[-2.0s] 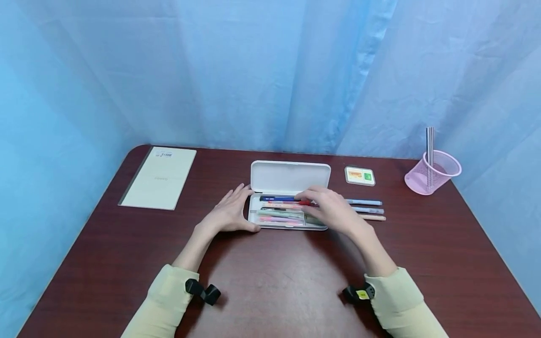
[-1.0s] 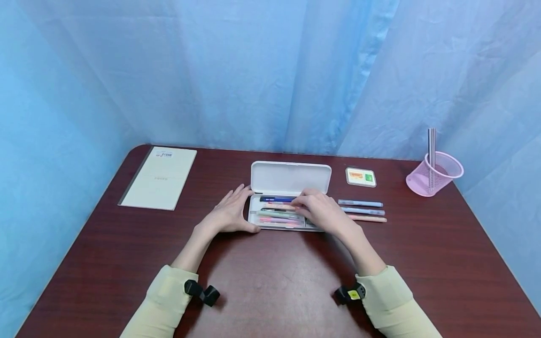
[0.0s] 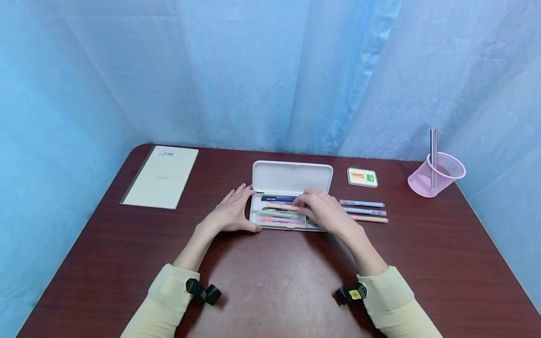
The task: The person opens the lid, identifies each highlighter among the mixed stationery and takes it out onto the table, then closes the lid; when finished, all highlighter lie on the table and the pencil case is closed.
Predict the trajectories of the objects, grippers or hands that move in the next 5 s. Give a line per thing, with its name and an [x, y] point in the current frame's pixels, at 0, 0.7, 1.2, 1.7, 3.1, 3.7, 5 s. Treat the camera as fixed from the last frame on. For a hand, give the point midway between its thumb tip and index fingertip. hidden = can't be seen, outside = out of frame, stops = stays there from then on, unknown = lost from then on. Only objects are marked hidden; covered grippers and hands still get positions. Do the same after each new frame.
peach-pink highlighter: [292, 207] [303, 205] [345, 208] [362, 213] [361, 221] stops
right hand: [299, 208] [316, 206] [356, 211] [374, 217] [375, 223] stops

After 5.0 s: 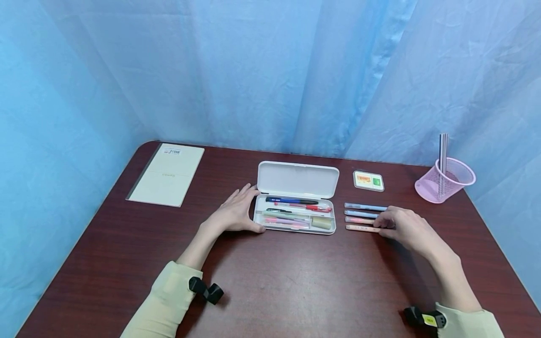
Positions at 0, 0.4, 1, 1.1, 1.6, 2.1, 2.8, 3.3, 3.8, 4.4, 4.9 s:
green highlighter: [288, 215] [288, 215] [288, 215] [288, 215] [288, 215] [287, 215] [288, 216] [287, 216] [288, 216] [298, 214] [330, 216]
right hand: [379, 230] [379, 229] [345, 213] [336, 211] [300, 213] [295, 218] [295, 219] [296, 219] [296, 219] [305, 215] [346, 220]

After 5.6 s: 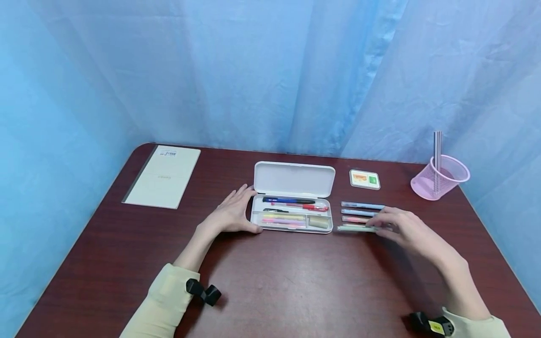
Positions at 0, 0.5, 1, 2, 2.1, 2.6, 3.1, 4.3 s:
right hand: [374, 228] [378, 233] [379, 236] [380, 237] [380, 237] [380, 237] [380, 238] [338, 218]

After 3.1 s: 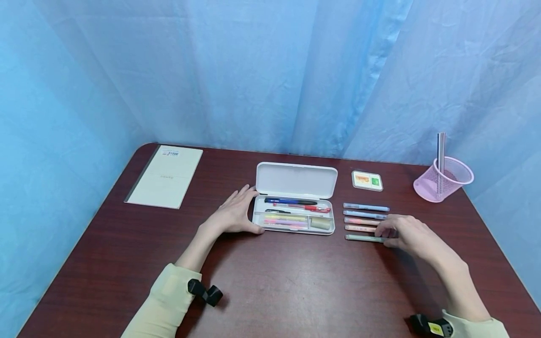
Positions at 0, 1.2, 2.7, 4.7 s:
right hand: [383, 239] [341, 219] [288, 226] [290, 223]

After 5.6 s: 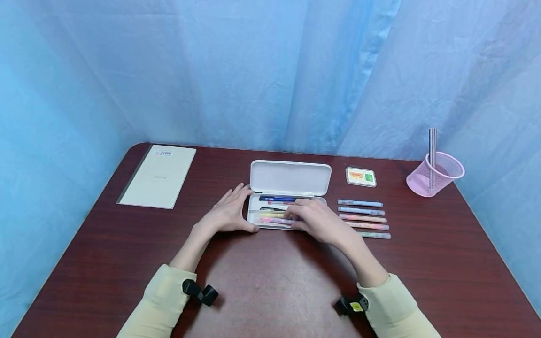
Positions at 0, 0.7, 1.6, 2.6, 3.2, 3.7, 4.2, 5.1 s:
lilac highlighter: [282, 221] [292, 218] [359, 232] [366, 241] stops
right hand: [291, 221] [299, 218] [371, 233] [381, 241] [382, 242] stops

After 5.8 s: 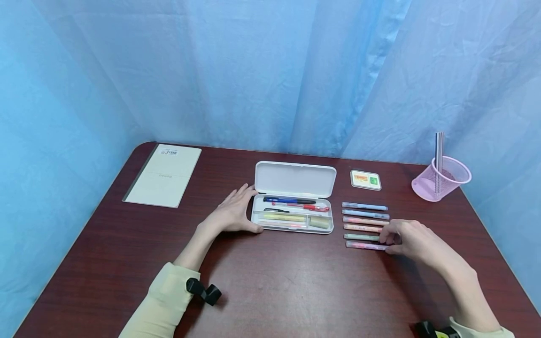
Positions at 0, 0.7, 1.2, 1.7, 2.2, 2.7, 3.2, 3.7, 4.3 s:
right hand: [385, 246] [335, 218] [294, 217] [291, 222] [292, 225] [291, 225] [292, 224] [291, 223] [301, 221]

